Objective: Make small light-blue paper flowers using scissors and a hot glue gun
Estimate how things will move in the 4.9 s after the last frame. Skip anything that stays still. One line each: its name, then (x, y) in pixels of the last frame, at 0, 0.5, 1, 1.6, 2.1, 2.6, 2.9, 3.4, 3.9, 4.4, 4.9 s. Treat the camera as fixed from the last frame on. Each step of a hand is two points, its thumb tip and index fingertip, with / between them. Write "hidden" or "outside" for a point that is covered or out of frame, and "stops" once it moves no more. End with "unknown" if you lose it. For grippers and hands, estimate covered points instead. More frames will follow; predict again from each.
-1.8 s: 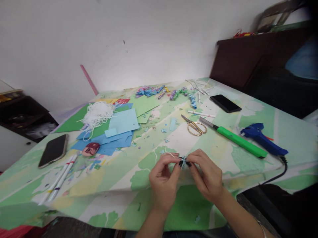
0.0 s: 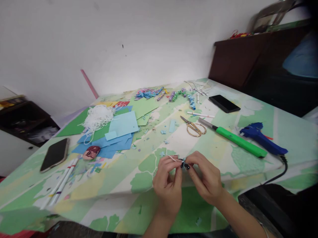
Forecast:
light-blue paper flower with white string: (184, 162) (184, 162) (176, 145) (170, 124) (171, 126) stops
left hand: (180, 168)/(183, 166) (180, 168)/(182, 166) (173, 145)/(169, 141) (165, 122)/(162, 121) (169, 126)/(168, 126) (170, 127)/(169, 128) (169, 126)/(168, 125) (169, 127)/(168, 126) (169, 128)/(168, 127) stops
right hand: (191, 169)/(186, 167) (190, 169)/(185, 167) (183, 142)/(179, 139) (173, 122)/(172, 122) (173, 124)/(172, 124) (173, 126)/(171, 125) (172, 127)/(170, 125) (171, 127)/(169, 124) (171, 128)/(170, 125) (171, 128)/(171, 126) (171, 127)/(171, 127)

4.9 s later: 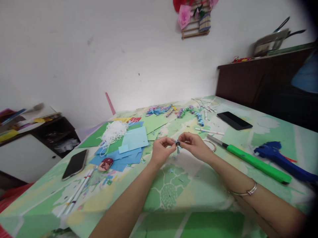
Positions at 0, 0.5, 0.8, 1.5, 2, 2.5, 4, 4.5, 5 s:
left hand: (178, 145)/(175, 146) (175, 142)/(177, 142) (173, 140)/(176, 141) (156, 132)/(153, 132) (179, 144)/(173, 139) (178, 145)/(175, 139) (176, 142)/(174, 140) (176, 143)/(172, 136) (176, 144)/(172, 135)
right hand: (179, 143)/(179, 143) (180, 140)/(180, 140) (180, 140)/(180, 141) (182, 139)/(183, 138) (181, 141)/(183, 140) (181, 142)/(182, 138) (180, 143)/(178, 140) stops

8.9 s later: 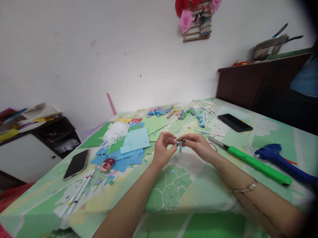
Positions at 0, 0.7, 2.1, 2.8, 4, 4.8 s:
light-blue paper flower with white string: (180, 144) (180, 146) (181, 145) (180, 131) (200, 126) (168, 108)
left hand: (179, 144)/(173, 138) (179, 147)/(177, 137) (178, 145)/(175, 136) (177, 124)/(176, 124) (198, 118)/(200, 118) (168, 90)/(167, 93)

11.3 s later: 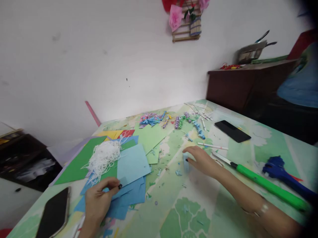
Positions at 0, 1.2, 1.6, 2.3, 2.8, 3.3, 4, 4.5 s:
small light-blue paper rectangle: (123, 182) (168, 180) (172, 180) (176, 173) (175, 175) (175, 161) hidden hidden
small light-blue paper strip: (186, 163) (171, 179) (173, 179) (176, 173) (176, 175) (176, 162) hidden hidden
light-blue paper sheet: (133, 164) (133, 164) (133, 164) (133, 164) (131, 161) (118, 151) (141, 146) (139, 141)
light-green paper sheet: (151, 138) (151, 138) (151, 138) (151, 138) (151, 138) (151, 138) (151, 138) (156, 132)
left hand: (119, 186)/(119, 183) (171, 178)/(173, 182) (173, 178)/(176, 181) (168, 176)/(166, 181) (141, 177)/(142, 163) (113, 164)/(114, 156) (155, 163)/(156, 146) (137, 150)/(141, 149)
right hand: (190, 160)/(183, 154) (174, 177)/(172, 180) (177, 175)/(174, 179) (180, 168)/(180, 173) (180, 175)/(178, 177) (177, 165)/(182, 170) (183, 166)/(184, 168) (184, 167)/(184, 168)

